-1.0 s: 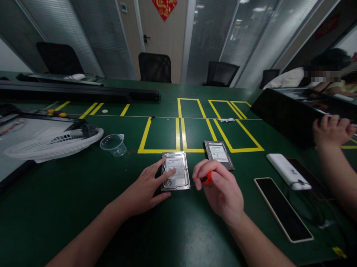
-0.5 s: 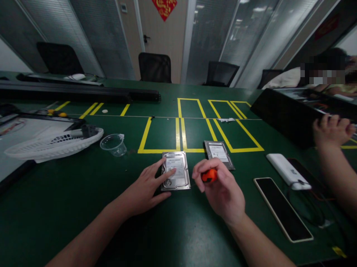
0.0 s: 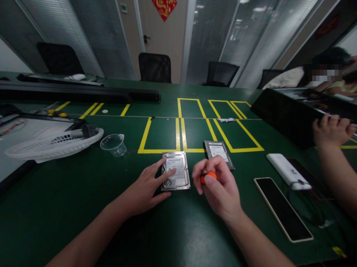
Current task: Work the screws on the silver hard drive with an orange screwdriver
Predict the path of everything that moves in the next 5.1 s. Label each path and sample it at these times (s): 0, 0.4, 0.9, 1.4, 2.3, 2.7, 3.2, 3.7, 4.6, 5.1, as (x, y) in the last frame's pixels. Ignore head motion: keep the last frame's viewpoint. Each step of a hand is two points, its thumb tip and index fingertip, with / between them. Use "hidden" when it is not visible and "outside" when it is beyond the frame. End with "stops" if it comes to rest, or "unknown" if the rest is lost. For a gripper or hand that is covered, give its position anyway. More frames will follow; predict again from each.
right hand: (206, 175)/(207, 174) (210, 171)/(201, 178) (218, 166)/(204, 170) (206, 174)/(210, 175) (209, 172)/(207, 172) (212, 170)/(202, 178) (215, 168)/(205, 171) (205, 173)/(207, 174) (212, 170)/(205, 172) (205, 175)/(208, 175)

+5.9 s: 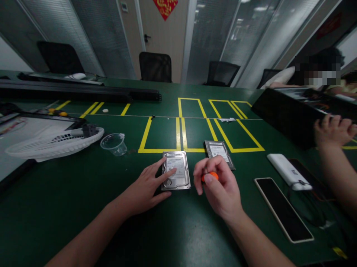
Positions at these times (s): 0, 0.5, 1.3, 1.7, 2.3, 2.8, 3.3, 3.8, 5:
right hand: (205, 174)/(209, 175) (212, 169)/(204, 175) (208, 173)/(208, 174) (216, 168)/(203, 176) (220, 168)/(202, 175) (214, 170)/(206, 173) (203, 177)/(209, 177) (213, 169)/(201, 178) (216, 172)/(204, 176)

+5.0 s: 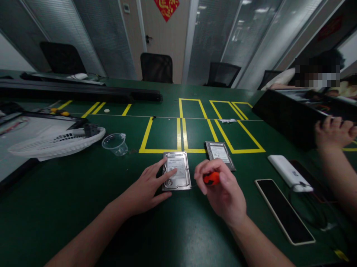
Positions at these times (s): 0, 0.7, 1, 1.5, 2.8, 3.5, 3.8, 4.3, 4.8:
right hand: (217, 172)/(205, 176) (217, 172)/(205, 176) (212, 175)/(205, 180) (220, 170)/(203, 182) (209, 175)/(208, 176) (209, 178)/(208, 178) (217, 171)/(207, 178) (210, 176)/(208, 178) (222, 169)/(205, 182)

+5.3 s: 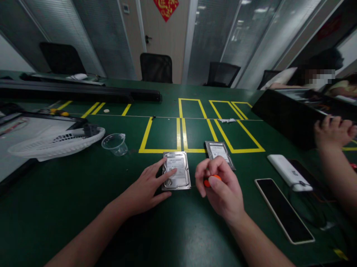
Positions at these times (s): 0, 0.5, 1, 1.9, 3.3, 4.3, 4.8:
right hand: (209, 175)/(211, 177) (213, 174)/(202, 184) (216, 170)/(207, 178) (218, 170)/(201, 179) (216, 170)/(208, 179) (222, 171)/(205, 184) (210, 177)/(209, 177)

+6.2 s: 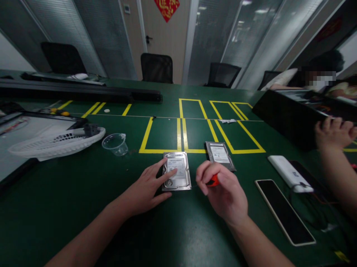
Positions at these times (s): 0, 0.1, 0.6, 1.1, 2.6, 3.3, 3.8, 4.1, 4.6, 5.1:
right hand: (219, 172)/(205, 185) (216, 175)/(205, 185) (214, 174)/(208, 177) (213, 174)/(203, 183) (218, 173)/(206, 180) (205, 177)/(208, 178) (219, 172)/(205, 186) (215, 173)/(208, 183) (219, 171)/(208, 179) (211, 174)/(209, 182)

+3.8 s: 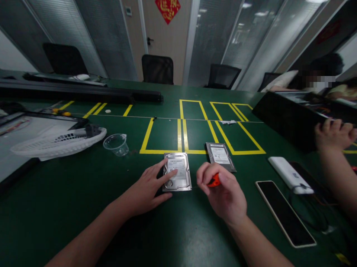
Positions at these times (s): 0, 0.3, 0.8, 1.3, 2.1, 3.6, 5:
right hand: (220, 172)/(206, 186) (215, 173)/(209, 184) (220, 172)/(209, 179) (212, 174)/(209, 183) (214, 173)/(205, 185) (212, 174)/(202, 189) (212, 173)/(202, 188)

